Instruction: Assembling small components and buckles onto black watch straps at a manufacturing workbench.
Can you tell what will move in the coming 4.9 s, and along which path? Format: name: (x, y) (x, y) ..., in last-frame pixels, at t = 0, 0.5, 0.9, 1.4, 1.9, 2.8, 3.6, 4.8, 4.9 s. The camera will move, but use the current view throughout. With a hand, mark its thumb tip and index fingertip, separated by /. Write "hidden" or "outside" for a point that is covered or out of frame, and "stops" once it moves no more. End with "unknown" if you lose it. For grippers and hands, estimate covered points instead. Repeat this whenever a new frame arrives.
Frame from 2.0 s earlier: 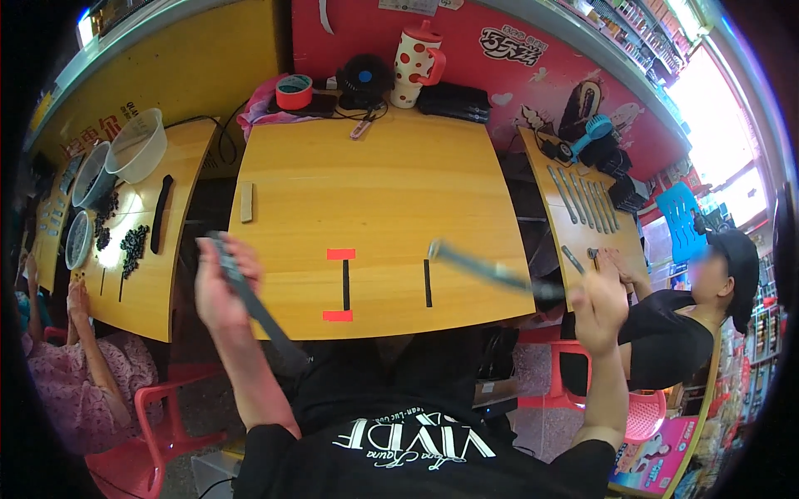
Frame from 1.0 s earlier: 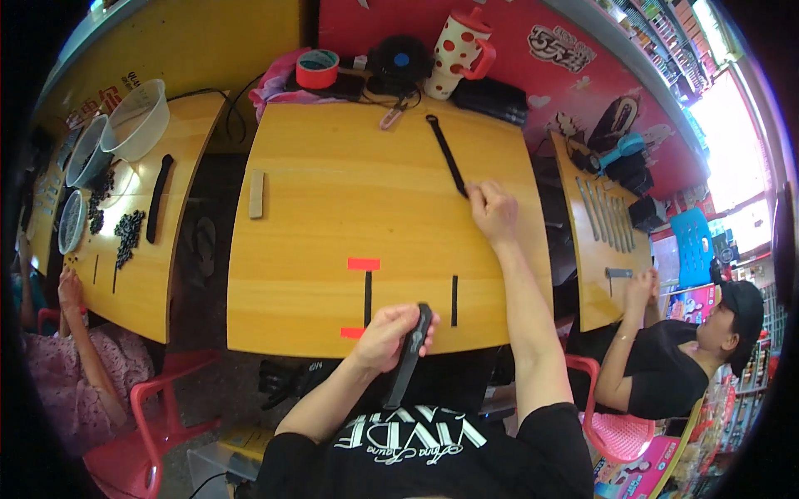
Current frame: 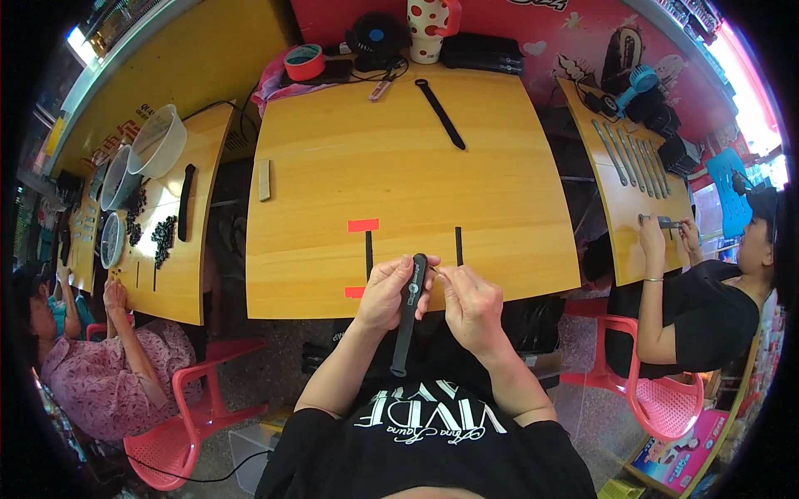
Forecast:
stack of black straps with logo: (408, 314) (408, 314) (408, 314) (408, 314) (410, 313) (432, 309) (434, 291) (417, 315) (417, 313)
left hand: (405, 255)/(436, 260) (406, 256)/(437, 262) (406, 255)/(437, 262) (406, 257)/(436, 262) (412, 260)/(439, 266) (454, 294)/(453, 302) (448, 285)/(456, 271) (436, 266)/(446, 285) (420, 249)/(437, 266)
right hand: (445, 278)/(443, 273) (444, 278)/(442, 272) (449, 280)/(445, 271) (445, 277)/(442, 269) (447, 286)/(443, 280) (475, 287)/(447, 268) (457, 290)/(459, 275) (443, 286)/(463, 288) (434, 308)/(457, 308)

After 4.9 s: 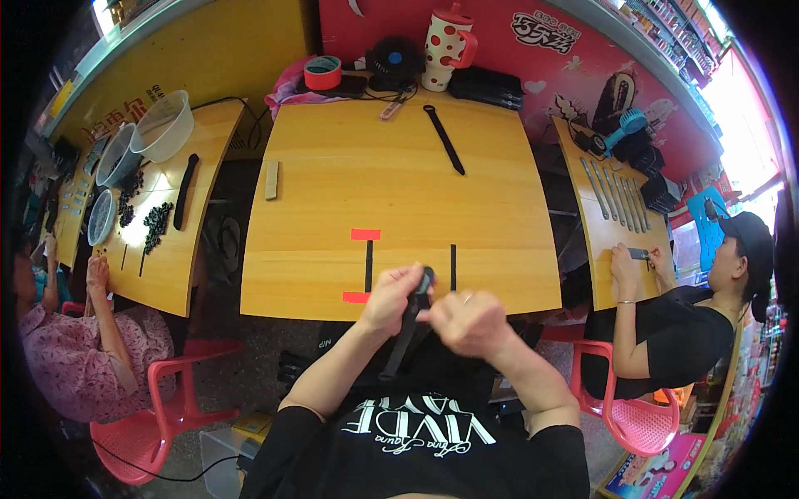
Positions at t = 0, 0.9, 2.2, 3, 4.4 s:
stack of black straps with logo: (408, 322) (327, 268) (425, 318) (419, 318) (428, 322)
black strap: hidden (533, 436) (485, 141) stops
thin metal pick tool: hidden hidden hidden (442, 282) (460, 290)
left hand: (416, 262)/(431, 279) (277, 213)/(298, 203) (422, 262)/(447, 277) (418, 261)/(441, 268) (446, 288)/(453, 297)
right hand: (425, 317)/(447, 319) (628, 411)/(618, 398) (502, 185)/(512, 184) (451, 293)/(449, 280) (470, 301)/(474, 287)

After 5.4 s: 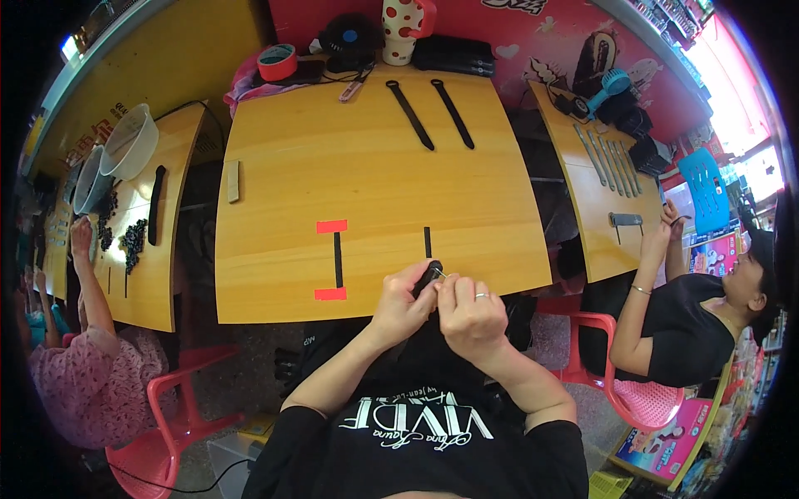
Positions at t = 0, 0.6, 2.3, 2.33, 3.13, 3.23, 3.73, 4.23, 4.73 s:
stack of black straps with logo: (418, 289) (437, 289) (401, 298) (401, 298) (400, 303) (401, 300) (401, 291) (406, 298) (419, 291)
thin metal pick tool: (442, 276) hidden hidden hidden (507, 238) (508, 258) (512, 254) (517, 250) (522, 246)
left hand: (437, 283)/(440, 269) (445, 285)/(453, 284) (421, 255)/(433, 259) (421, 255)/(433, 259) (424, 253)/(433, 268) (415, 247)/(427, 261) (401, 233)/(420, 243) (425, 251)/(434, 265) (435, 264)/(440, 273)
right hand: (446, 288)/(458, 285) (457, 290)/(473, 286) (432, 273)/(456, 261) (432, 272)/(456, 261) (436, 268)/(452, 264) (435, 269)/(448, 270) (417, 307)/(451, 301) (430, 272)/(458, 259) (444, 271)/(466, 267)

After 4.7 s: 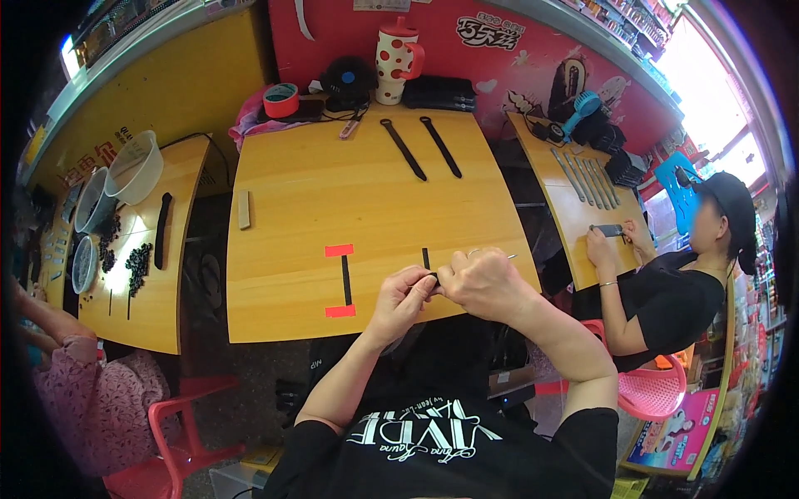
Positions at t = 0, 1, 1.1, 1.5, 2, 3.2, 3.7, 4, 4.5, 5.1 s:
stack of black straps with logo: (421, 306) (226, 297) (265, 308) (386, 319) (386, 313) (399, 356) stops
black strap: hidden (472, 389) (494, 319) (514, 123) (474, 150) stops
thin metal pick tool: (509, 257) hidden hidden hidden hidden (424, 311) stops
left hand: (433, 279)/(439, 288) (174, 261)/(182, 250) (213, 252)/(230, 247) (376, 265)/(396, 279) (376, 270)/(397, 285) (402, 299)/(424, 306) (402, 299)/(424, 308) (404, 299)/(425, 309) (407, 307)/(425, 304) (405, 309)/(425, 315)
right hand: (442, 286)/(462, 281) (529, 370)/(557, 365) (572, 296)/(584, 303) (547, 126)/(553, 130) (479, 189)/(488, 181) (435, 321)/(433, 311) stops

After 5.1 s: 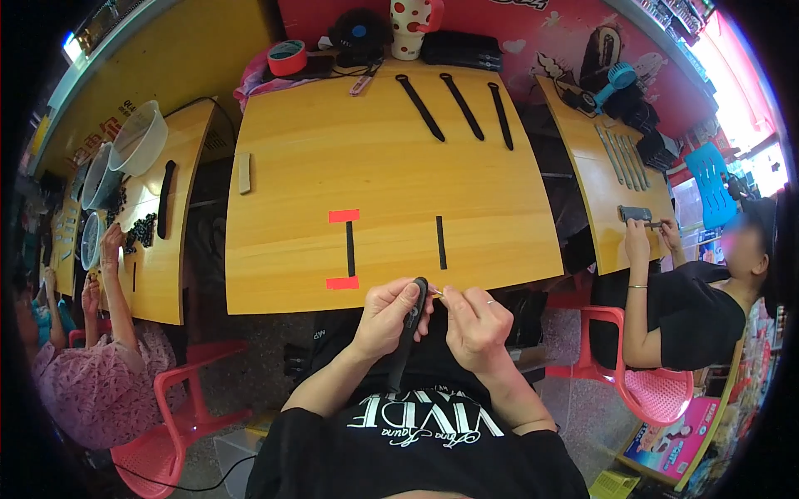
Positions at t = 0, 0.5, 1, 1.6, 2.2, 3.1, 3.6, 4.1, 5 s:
stack of black straps with logo: (408, 331) (409, 331) (413, 321) (420, 322) (409, 298) (400, 339) (389, 316) (400, 336) (243, 323)
left hand: (412, 283)/(434, 291) (416, 285)/(436, 293) (424, 299)/(428, 311) (422, 323)/(418, 317) (413, 299)/(413, 277) (423, 323)/(431, 316) (380, 251)/(399, 255) (399, 278)/(415, 281) (197, 252)/(213, 250)
right hand: (450, 301)/(450, 289) (451, 304)/(447, 288) (454, 306)/(452, 297) (456, 323)/(451, 311) (423, 307)/(434, 299) (436, 322)/(453, 315) (425, 341)/(453, 341) (423, 331)/(458, 316) (516, 231)/(526, 240)

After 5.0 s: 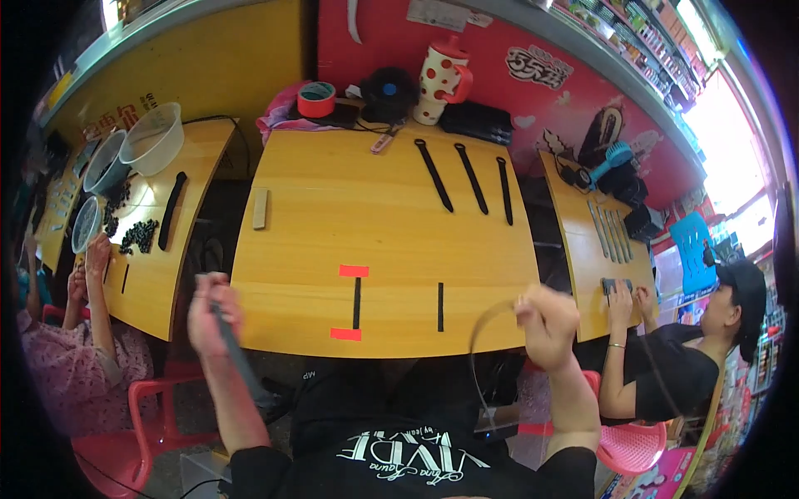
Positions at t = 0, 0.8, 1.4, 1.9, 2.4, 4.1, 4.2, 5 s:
stack of black straps with logo: (237, 356) (282, 341) (281, 343) (303, 354) (447, 406) (437, 416) (437, 417) (455, 405)
black strap: (474, 339) (395, 149) (376, 176) stops
thin metal pick tool: hidden hidden hidden (413, 307) (480, 393) (463, 389) (463, 390) (470, 407)
left hand: (199, 276)/(216, 277) (269, 298)/(291, 299) (271, 304)/(294, 306) (274, 333)/(306, 331) (460, 388)/(474, 384) (452, 385)/(463, 391) (452, 386)/(463, 392) (455, 402)/(467, 403)
right hand: (515, 304)/(522, 312) (430, 128)/(434, 130) (397, 219)/(398, 210) (423, 311)/(416, 304) (488, 400)/(488, 395) (469, 397)/(469, 398) (469, 398)/(469, 399) (480, 417)/(485, 411)

